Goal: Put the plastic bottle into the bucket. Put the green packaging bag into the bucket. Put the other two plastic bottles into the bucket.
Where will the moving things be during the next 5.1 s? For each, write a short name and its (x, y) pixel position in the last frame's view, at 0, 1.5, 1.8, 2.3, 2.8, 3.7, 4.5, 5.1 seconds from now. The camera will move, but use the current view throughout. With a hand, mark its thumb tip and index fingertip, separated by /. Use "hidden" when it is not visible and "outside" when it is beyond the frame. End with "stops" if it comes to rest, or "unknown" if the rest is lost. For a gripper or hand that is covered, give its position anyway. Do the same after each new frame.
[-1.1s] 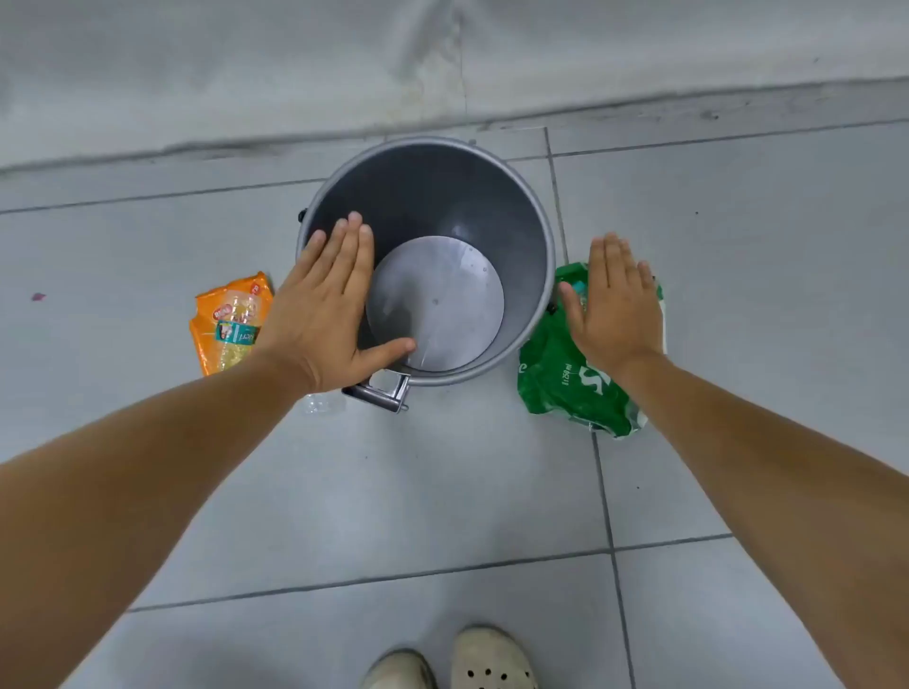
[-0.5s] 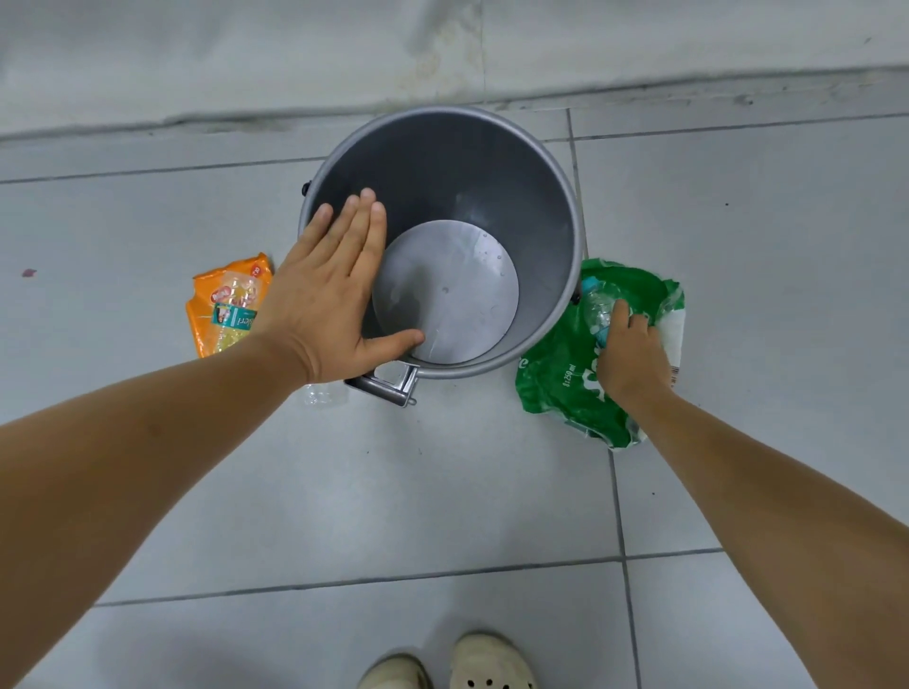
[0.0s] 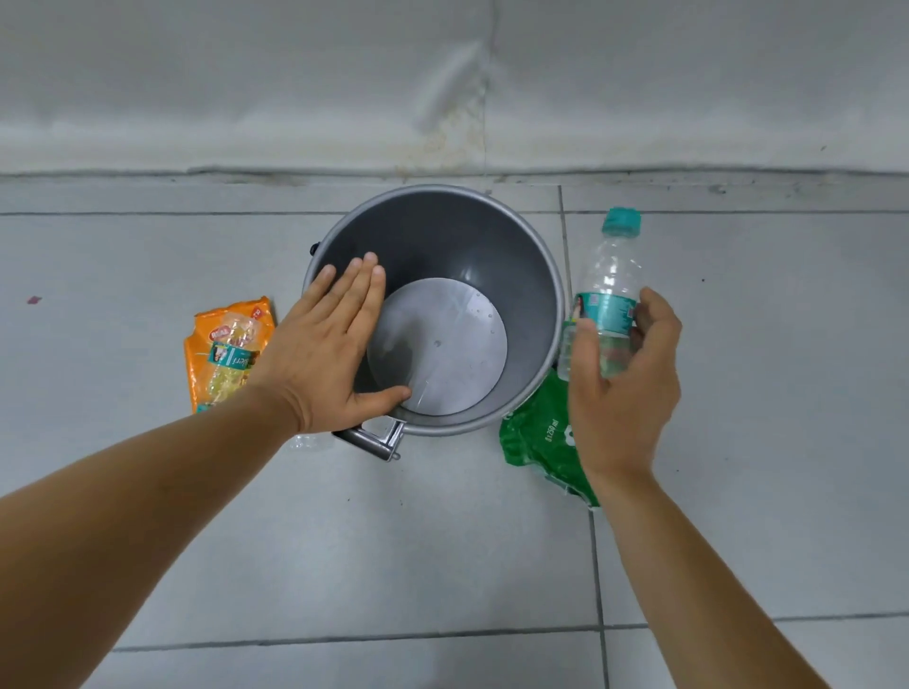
clear plastic bottle with teal label: (609, 298) (433, 343) (433, 343) hidden hidden hidden hidden hidden
green Sprite packaging bag: (551, 433) (628, 259) (501, 239) (451, 314) (418, 328) stops
clear plastic bottle with teal label: (230, 359) (230, 359) (230, 359) (230, 359) (230, 359) (230, 359) (235, 357) (209, 291)
left hand: (409, 376)/(377, 268) (413, 385)/(381, 262) (413, 391)/(372, 264) (413, 389)/(372, 262) (418, 394)/(370, 263) (419, 394)/(379, 270) (282, 392)/(268, 379) (241, 317)/(239, 299)
right hand: (589, 322)/(643, 290) (610, 334)/(608, 311) (487, 331)/(483, 292) (433, 370)/(423, 342) (475, 298)/(487, 246) (465, 315)/(525, 246) (460, 315)/(516, 244) (461, 315)/(510, 245)

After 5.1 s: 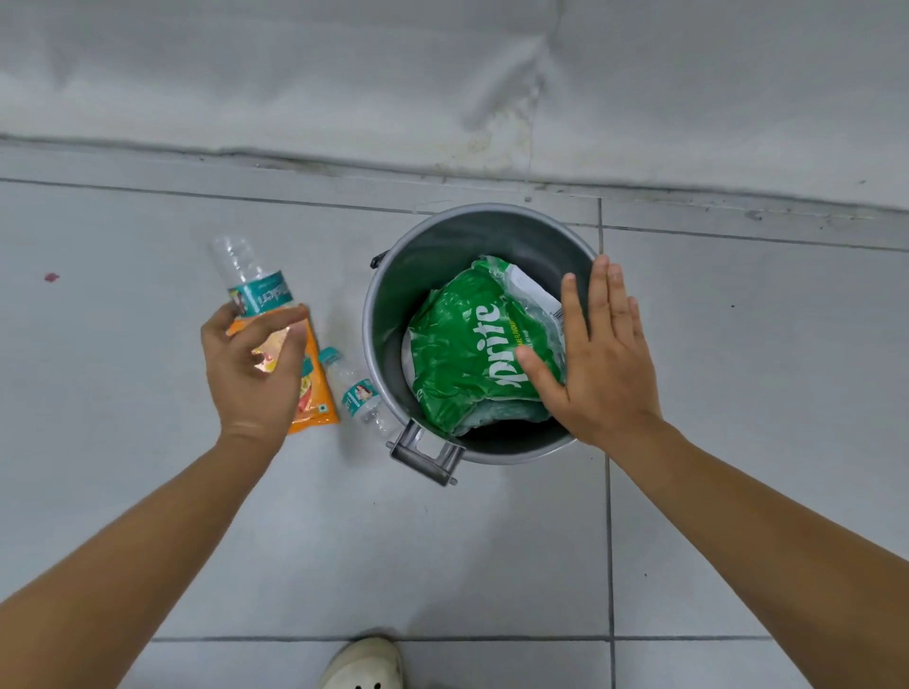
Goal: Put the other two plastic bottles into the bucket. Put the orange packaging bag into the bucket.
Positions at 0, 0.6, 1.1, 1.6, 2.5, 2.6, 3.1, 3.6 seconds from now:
clear plastic bottle with teal label: (259, 294) (472, 337) (472, 337) (472, 337) (472, 337) (472, 337) (472, 337) hidden
clear plastic bottle with teal label: (359, 396) (368, 408) (372, 414) (300, 351) (436, 295) (436, 295) (436, 295) hidden
orange snack packaging bag: (295, 376) (295, 376) (295, 376) (295, 376) (281, 373) (292, 378) (288, 313) (479, 325)
left hand: (294, 326)/(292, 306) (365, 307)/(368, 301) (366, 420)/(341, 401) (298, 337)/(285, 352) (345, 416)/(283, 384) (337, 433)/(294, 391) (309, 371)/(306, 356) (483, 387)/(494, 346)
right hand: (524, 343)/(575, 274) (527, 342)/(574, 274) (528, 340)/(572, 271) (528, 340)/(569, 273) (528, 341)/(565, 274) (529, 341)/(564, 275) (531, 339)/(569, 274) (552, 329)/(590, 267)

